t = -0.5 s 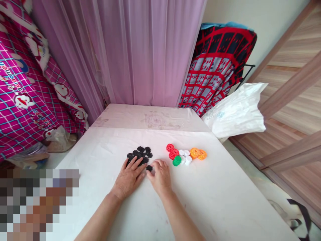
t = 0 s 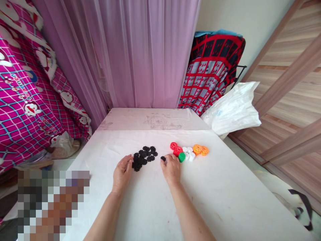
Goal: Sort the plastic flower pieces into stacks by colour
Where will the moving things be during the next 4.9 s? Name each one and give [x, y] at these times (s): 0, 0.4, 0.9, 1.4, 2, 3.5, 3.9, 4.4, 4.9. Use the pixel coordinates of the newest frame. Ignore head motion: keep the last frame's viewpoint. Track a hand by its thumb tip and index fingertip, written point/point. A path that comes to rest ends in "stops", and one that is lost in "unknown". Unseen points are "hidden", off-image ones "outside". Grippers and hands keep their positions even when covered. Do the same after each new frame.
black plastic flower piece: [152, 158] [152, 158] [152, 158] [152, 158] [152, 158] [162, 159] [162, 159] hidden hidden
right hand: [163, 159]/[164, 158] [163, 160]/[163, 158] [163, 161]/[163, 158] [163, 161]/[162, 158] [154, 162]/[151, 156] [162, 161]/[162, 158] [162, 160]/[163, 157] [150, 163]/[151, 158] [156, 162]/[157, 159]

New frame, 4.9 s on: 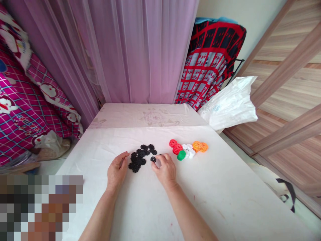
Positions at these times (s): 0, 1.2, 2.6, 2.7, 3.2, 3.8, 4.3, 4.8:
black plastic flower piece: [153, 159] [161, 157] [159, 157] [159, 157] hidden hidden hidden hidden
black plastic flower piece: [154, 152] [154, 152] [153, 152] [153, 154] [161, 155] stops
right hand: [155, 161]/[155, 157] [162, 158]/[162, 157] [153, 156]/[154, 151] [153, 156]/[154, 152] [162, 156]/[163, 155] [162, 158]/[162, 156] [161, 157]/[162, 156] [143, 166]/[143, 159]

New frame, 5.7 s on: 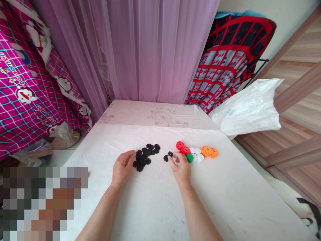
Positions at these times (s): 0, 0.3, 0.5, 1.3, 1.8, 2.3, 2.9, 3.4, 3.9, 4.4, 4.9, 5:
black plastic flower piece: [148, 161] [148, 161] [148, 161] [148, 161] [148, 163] [148, 164] [149, 165] [150, 163] [168, 157] stops
right hand: [170, 155]/[172, 155] [168, 158]/[169, 158] [168, 159]/[168, 158] [158, 161]/[156, 159] [148, 165]/[149, 161] [149, 165]/[149, 163] [149, 167]/[150, 164] [152, 166]/[149, 161] [170, 158]/[170, 156] [170, 159]/[168, 157] [165, 159]/[168, 153] [165, 159]/[167, 155]

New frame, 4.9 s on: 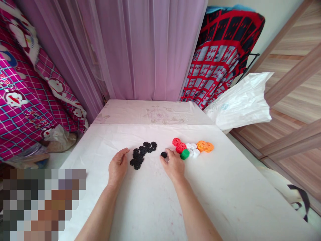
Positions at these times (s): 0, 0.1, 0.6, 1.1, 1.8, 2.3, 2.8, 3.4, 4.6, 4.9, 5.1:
black plastic flower piece: [137, 166] [137, 166] [137, 166] [138, 166] [147, 168] [148, 171] [166, 154] [164, 154] [163, 154] [163, 154] hidden
black plastic flower piece: hidden hidden hidden [135, 171] [135, 171] [135, 171] [135, 171] [135, 171] [137, 169] [153, 158] [165, 154]
left hand: [124, 155]/[128, 151] [124, 156]/[129, 151] [125, 157]/[130, 152] [126, 166]/[133, 160] [122, 160]/[121, 152] stops
right hand: [162, 156]/[165, 150] [163, 156]/[164, 152] [163, 156]/[164, 153] [143, 169]/[137, 163] [147, 171]/[146, 167] [149, 172]/[148, 169] [166, 155]/[167, 153] [165, 155]/[165, 153] [137, 171]/[139, 168] [154, 160]/[154, 156] [167, 154]/[168, 153]

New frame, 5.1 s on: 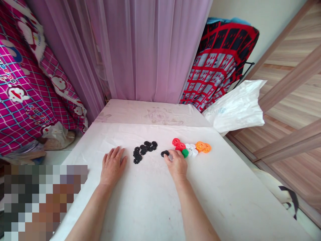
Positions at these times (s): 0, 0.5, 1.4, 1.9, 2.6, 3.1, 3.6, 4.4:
black plastic flower piece: [139, 157] [139, 157] [139, 157] [140, 158] [166, 152] [164, 153] [165, 154] [162, 155]
right hand: [167, 154]/[168, 152] [168, 158]/[168, 154] [156, 159]/[153, 155] [139, 160]/[140, 156] [166, 152]/[167, 151] [164, 154]/[166, 153] [162, 154]/[164, 148] [154, 144]/[155, 142]

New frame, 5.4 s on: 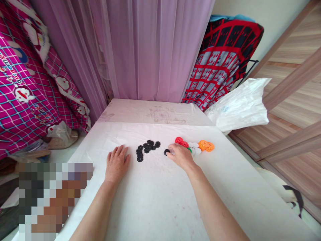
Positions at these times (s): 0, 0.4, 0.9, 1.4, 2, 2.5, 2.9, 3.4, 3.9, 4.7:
black plastic flower piece: [157, 144] [157, 144] [158, 144] [158, 144] [167, 151] [167, 153] [167, 153] [167, 153] hidden hidden
black plastic flower piece: hidden hidden hidden hidden [158, 144] [158, 144] [157, 144] [168, 145] [167, 151] hidden
right hand: [169, 152]/[168, 150] [163, 144]/[161, 141] [158, 146]/[158, 143] [159, 145]/[159, 142] [169, 153]/[167, 149] [169, 145]/[165, 143] [158, 146]/[158, 144] [168, 147]/[168, 145] [169, 152]/[169, 151] [154, 150]/[154, 147]

